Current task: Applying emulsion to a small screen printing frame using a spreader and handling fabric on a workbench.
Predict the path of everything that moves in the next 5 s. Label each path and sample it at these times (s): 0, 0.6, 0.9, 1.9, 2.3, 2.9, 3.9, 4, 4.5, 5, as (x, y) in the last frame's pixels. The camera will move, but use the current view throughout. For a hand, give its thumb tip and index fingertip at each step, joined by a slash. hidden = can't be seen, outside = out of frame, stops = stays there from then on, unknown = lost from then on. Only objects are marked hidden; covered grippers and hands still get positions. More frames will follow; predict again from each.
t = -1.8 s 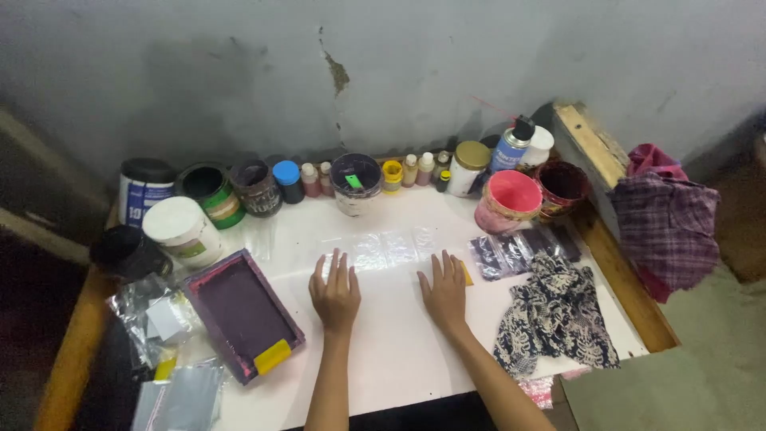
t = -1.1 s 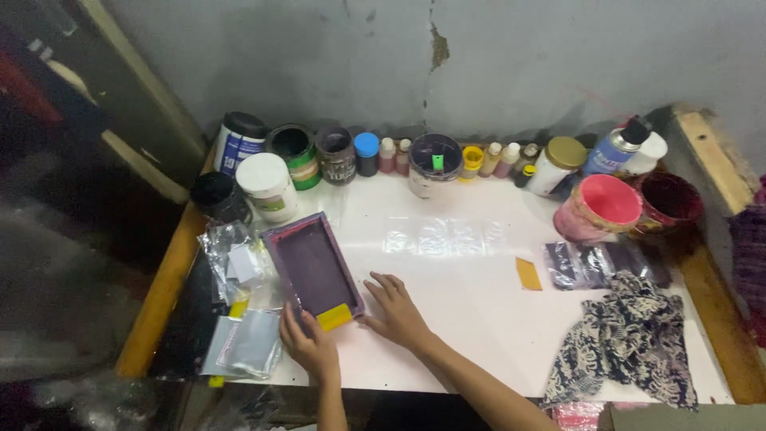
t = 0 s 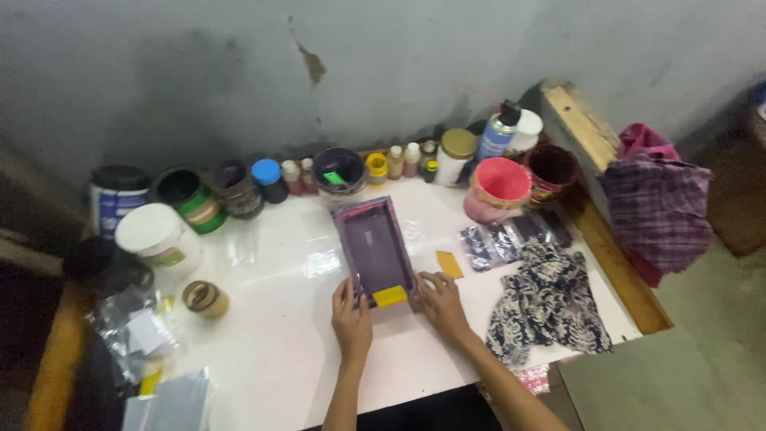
small purple screen printing frame: (375, 250) (407, 239) stops
green-handled spatula: (335, 180) (335, 180) (335, 180) (335, 180) (374, 172) (445, 223) (440, 280) (440, 279) (441, 279) (435, 242)
yellow squeegee: (389, 296) (416, 279) (422, 277) stops
left hand: (362, 298)/(350, 276) (391, 277)/(378, 258) (397, 278)/(386, 258) (384, 270)/(380, 261) (386, 271)/(381, 261) (412, 279)/(384, 255) (413, 285)/(392, 257) stops
right hand: (419, 296)/(415, 274) (441, 283)/(441, 265) (444, 284)/(447, 266) (353, 210)/(360, 182) (365, 166)/(367, 171) (468, 226)/(456, 225) (441, 280)/(440, 280) (440, 283)/(439, 282) (440, 279)/(439, 280) (437, 238)/(435, 239)

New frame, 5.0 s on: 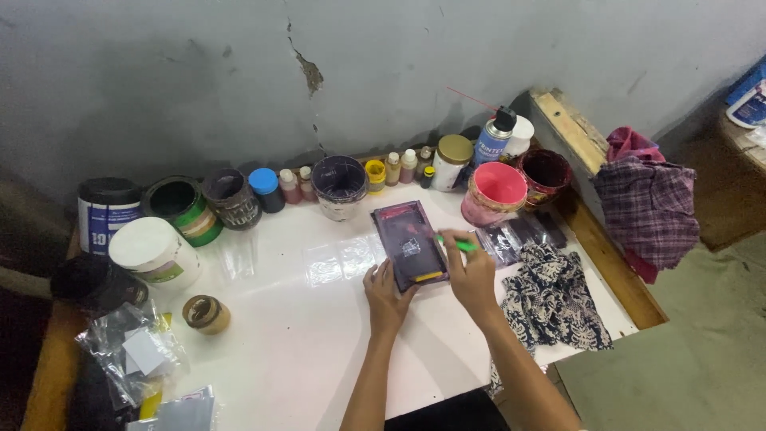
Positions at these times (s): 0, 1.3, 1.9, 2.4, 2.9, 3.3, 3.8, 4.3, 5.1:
green-handled spatula: (445, 241) (351, 194) stops
black and white patterned cloth: (553, 299) (553, 305) (549, 303) (547, 299) (536, 318) (526, 315) (533, 317) (525, 316) (525, 316)
left hand: (416, 285)/(392, 258) (463, 324)/(460, 308) (473, 331)/(477, 322) (478, 330)/(478, 321) (475, 330)/(480, 320) (478, 330)/(467, 332) (465, 314)/(467, 310) (433, 288)/(389, 246) (436, 283)/(389, 247)
right hand: (446, 237)/(443, 237) (480, 328)/(480, 316) (483, 325)/(499, 303) (508, 307)/(513, 296) (514, 313)/(523, 337) (522, 309)/(521, 301) (480, 315)/(478, 302) (428, 284)/(424, 267) (415, 271)/(413, 268)

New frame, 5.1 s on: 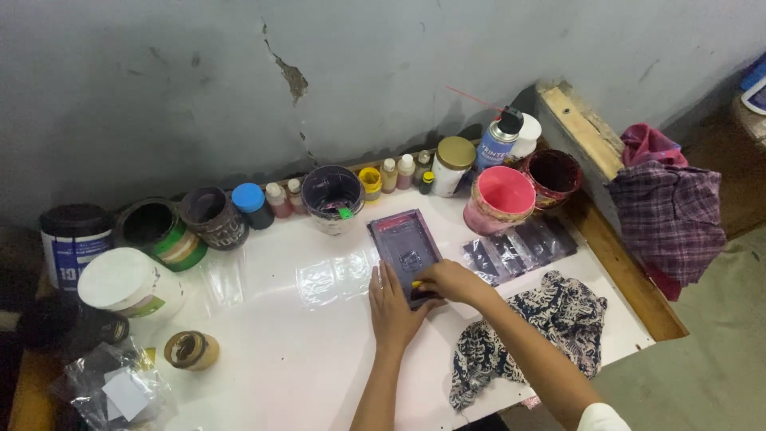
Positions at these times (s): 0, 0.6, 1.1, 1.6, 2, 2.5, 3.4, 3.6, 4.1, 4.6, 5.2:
yellow squeegee: (421, 284) (401, 243) (412, 274) (401, 235) (402, 249) (420, 277) (412, 272) (422, 287) (401, 234) (409, 263) (401, 234)
right hand: (417, 289)/(414, 285) (404, 243)/(398, 240) (417, 278)/(409, 274) (403, 237)/(398, 237) (405, 249)/(401, 250) (426, 282)/(419, 280) (421, 275)/(407, 272) (428, 297)/(419, 288) (404, 237)/(398, 234) (416, 262)/(408, 263) (403, 237)/(397, 235)

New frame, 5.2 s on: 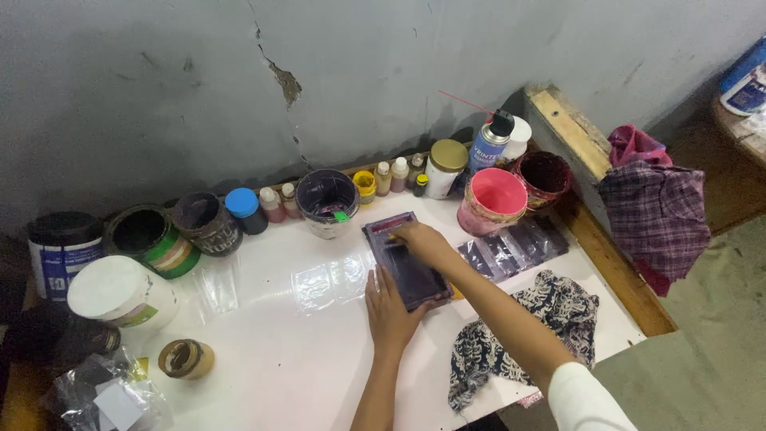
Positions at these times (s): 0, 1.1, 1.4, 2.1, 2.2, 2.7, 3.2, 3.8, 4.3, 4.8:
yellow squeegee: (396, 236) (411, 262) (394, 239) (411, 286) (414, 286) (396, 244) (410, 279) (394, 232) (403, 268) (398, 248)
right hand: (398, 239)/(392, 237) (412, 266)/(407, 265) (396, 241)/(390, 240) (421, 292)/(410, 285) (420, 290)/(411, 289) (398, 243)/(393, 244) (416, 283)/(407, 279) (397, 235)/(391, 234) (413, 275)/(402, 268) (407, 252)/(396, 253)

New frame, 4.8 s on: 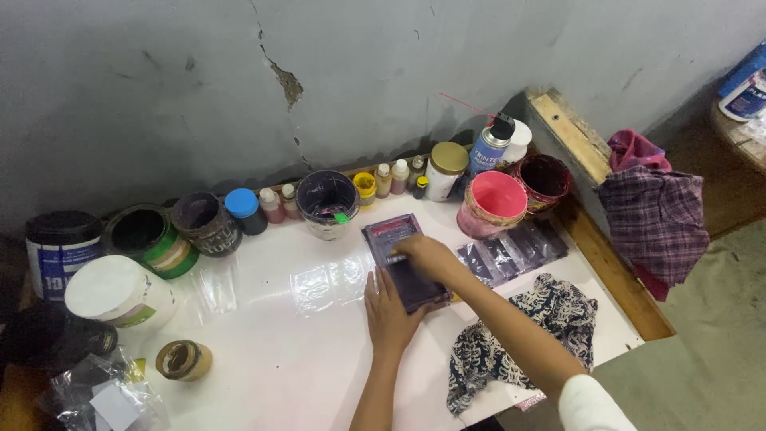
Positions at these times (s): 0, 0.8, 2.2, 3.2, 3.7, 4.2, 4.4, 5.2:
yellow squeegee: (397, 251) (410, 285) (413, 287) (385, 237) (398, 263) (395, 246) (390, 238) (401, 257)
left hand: (433, 308)/(384, 270) (432, 305)/(382, 268) (429, 305)/(383, 269) (380, 262)/(374, 238) stops
right hand: (407, 255)/(395, 256) (421, 300)/(406, 284) (422, 302)/(411, 285) (392, 235)/(385, 237) (407, 262)/(397, 262) (403, 245)/(394, 249) (396, 238)/(388, 239) (411, 259)/(402, 261)

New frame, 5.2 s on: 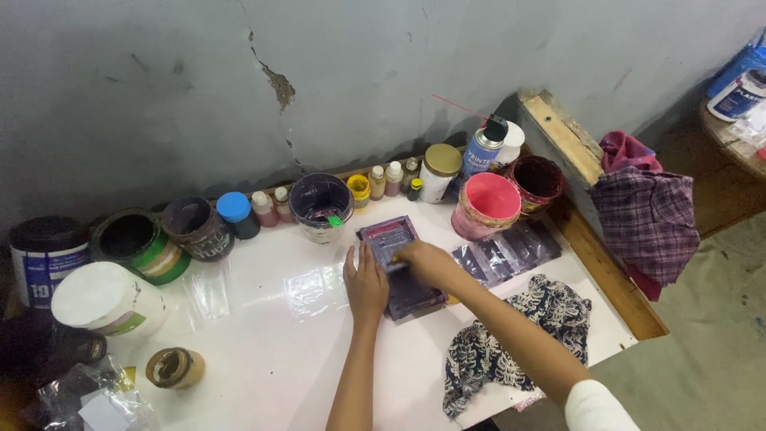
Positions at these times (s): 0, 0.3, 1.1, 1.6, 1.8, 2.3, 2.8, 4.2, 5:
yellow squeegee: (397, 260) (390, 243) (402, 268) (395, 256) (402, 278) (393, 247) (398, 267) (423, 298) (423, 298)
left hand: (376, 266)/(370, 243) (376, 267)/(370, 243) (377, 266)/(369, 242) (376, 266)/(370, 242) (376, 265)/(369, 243) (376, 266)/(369, 242) (376, 266)/(370, 242) (406, 334)/(398, 312) (451, 364)/(442, 368)
right hand: (407, 262)/(398, 265) (395, 243)/(388, 244) (405, 270)/(401, 272) (402, 257)/(391, 255) (414, 280)/(401, 278) (397, 247)/(393, 249) (405, 267)/(394, 266) (460, 339)/(471, 321) (467, 328)/(464, 343)

